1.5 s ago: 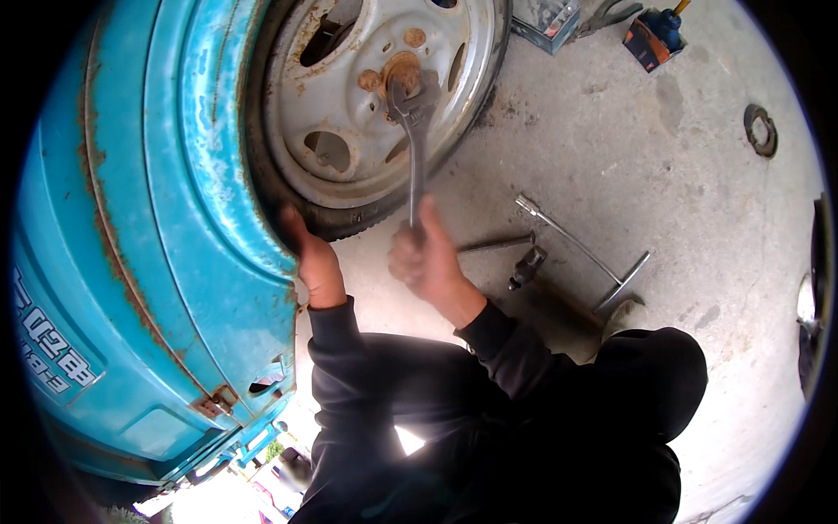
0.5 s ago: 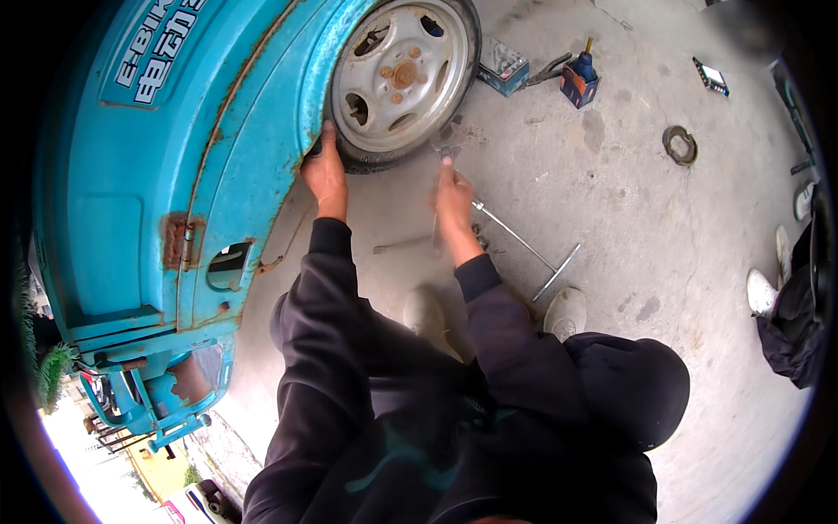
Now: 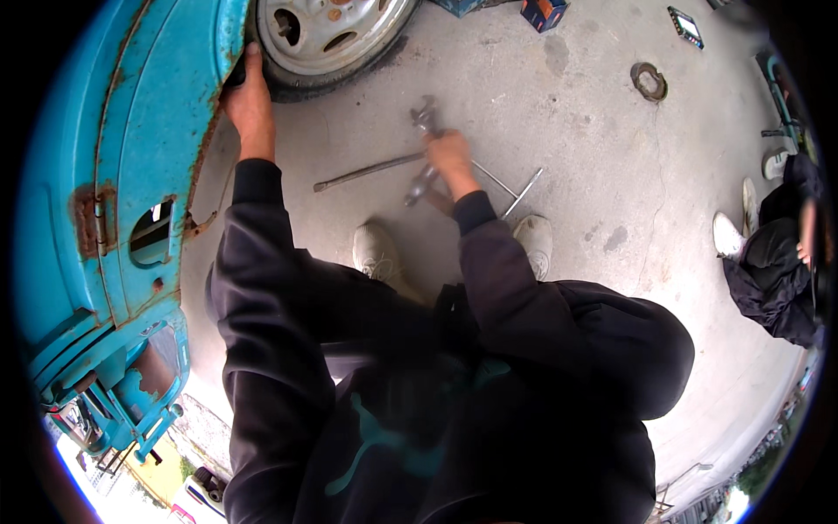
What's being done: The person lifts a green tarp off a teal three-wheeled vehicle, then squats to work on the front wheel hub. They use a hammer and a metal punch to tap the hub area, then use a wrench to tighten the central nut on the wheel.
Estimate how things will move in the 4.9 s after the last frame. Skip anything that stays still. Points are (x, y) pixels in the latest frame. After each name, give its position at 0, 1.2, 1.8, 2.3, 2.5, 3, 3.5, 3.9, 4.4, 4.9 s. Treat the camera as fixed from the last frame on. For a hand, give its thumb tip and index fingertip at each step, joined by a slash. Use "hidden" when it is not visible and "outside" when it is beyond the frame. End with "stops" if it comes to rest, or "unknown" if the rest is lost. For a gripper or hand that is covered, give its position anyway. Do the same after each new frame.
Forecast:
adjustable steel wrench: (433, 144) (501, 131) stops
ball-peen hammer with wooden handle: (437, 200) (530, 92) outside hidden outside outside hidden outside hidden hidden
long metal punch: (371, 170) hidden outside outside outside outside outside outside outside outside
left hand: (257, 50)/(228, 56) (455, 119)/(449, 115) (571, 53)/(573, 36) (550, 3)/outside outside outside outside outside outside outside
right hand: (423, 132)/(435, 140) (511, 117)/(530, 123) (621, 10)/(611, 22) outside outside outside outside outside outside outside

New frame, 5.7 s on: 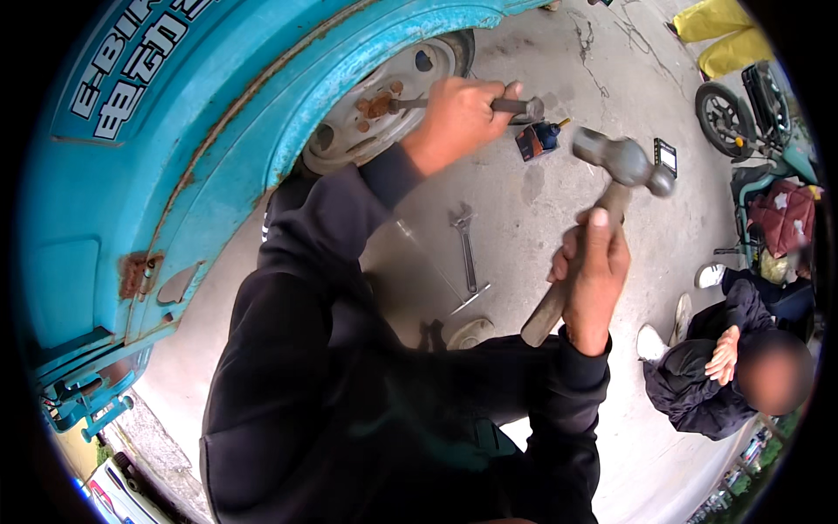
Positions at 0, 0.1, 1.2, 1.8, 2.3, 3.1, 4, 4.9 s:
ball-peen hammer with wooden handle: (608, 214) (654, 221) (596, 215) (599, 207) (598, 203) (587, 208) (533, 206) hidden
long metal punch: (461, 105) (459, 114) (456, 140) (447, 125) (446, 111) (411, 96) (420, 101) (439, 97)
left hand: (524, 94)/(494, 108) (523, 98)/(494, 110) (525, 143)/(487, 151) (513, 114)/(480, 127) (509, 100)/(490, 107) (465, 63)/(448, 86) (459, 81)/(458, 74) (477, 79)/(469, 80)
right hand: (615, 208)/(594, 220) (655, 215)/(628, 220) (594, 210)/(569, 211) (597, 205)/(571, 207) (598, 198)/(570, 199) (585, 206)/(557, 201) (760, 309)/(712, 249) unknown

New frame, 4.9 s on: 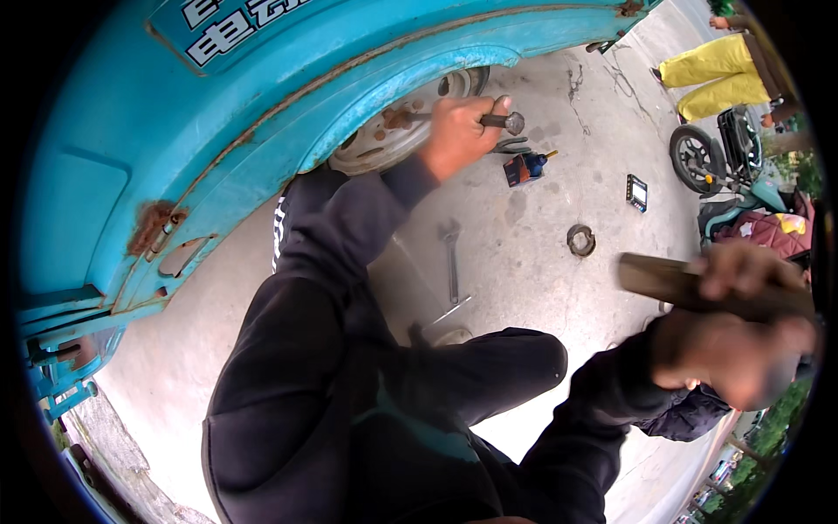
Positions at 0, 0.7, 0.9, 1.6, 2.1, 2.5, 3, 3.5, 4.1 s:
ball-peen hammer with wooden handle: (766, 299) (584, 257) (580, 255) (578, 193) (672, 235) (627, 240) (588, 242) (738, 253) (607, 261)
long metal punch: (461, 119) (458, 139) (457, 134) (453, 123) (448, 123) (452, 127) (464, 119) (468, 126) (470, 147)
left hand: (495, 109)/(487, 109) (502, 136)/(492, 141) (497, 129)/(488, 132) (490, 114)/(484, 116) (493, 110)/(483, 113) (498, 118)/(481, 125) (511, 113)/(494, 120) (514, 118)/(497, 122) (520, 146)/(498, 152)
right hand: (755, 249)/(722, 219) (581, 260)/(558, 257) (575, 261)/(553, 257) (559, 202)/(553, 212) (701, 234)/(668, 208) (618, 242)/(590, 244) (584, 243)/(558, 251) (740, 239)/(704, 227) (608, 259)/(581, 262)

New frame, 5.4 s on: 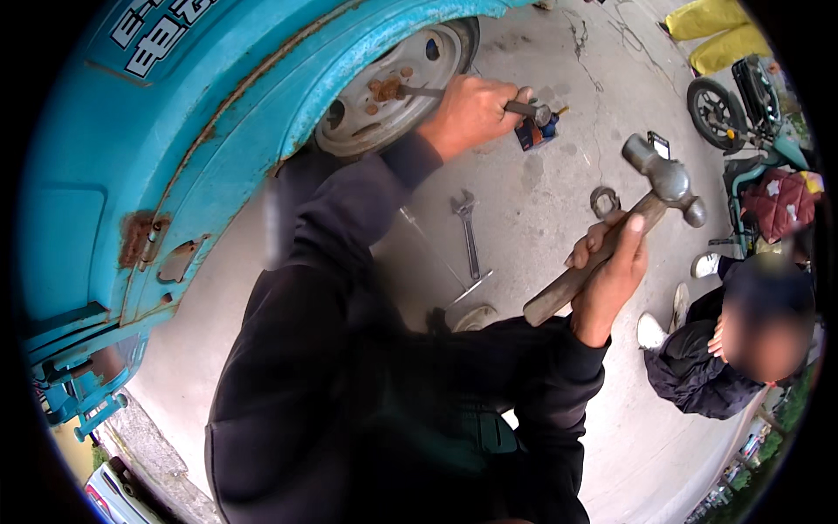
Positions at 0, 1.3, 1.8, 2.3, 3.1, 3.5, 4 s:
ball-peen hammer with wooden handle: (638, 223) (621, 159) (623, 213) (610, 227) (591, 223) (596, 227) (602, 236)
long metal punch: (471, 101) (466, 87) (443, 96) (475, 127) (459, 198) (573, 177) (575, 178)
left hand: (528, 96)/(502, 105) (516, 74)/(492, 87) (507, 89)/(489, 97) (531, 134)/(505, 139) (479, 147)/(463, 189) (511, 176)/(499, 146) (323, 161)/(311, 169)
right hand: (639, 216)/(608, 220) (637, 153)/(606, 175) (613, 209)/(590, 214) (596, 214)/(585, 228) (571, 216)/(563, 214) (575, 220)/(565, 230) (580, 231)/(573, 243)

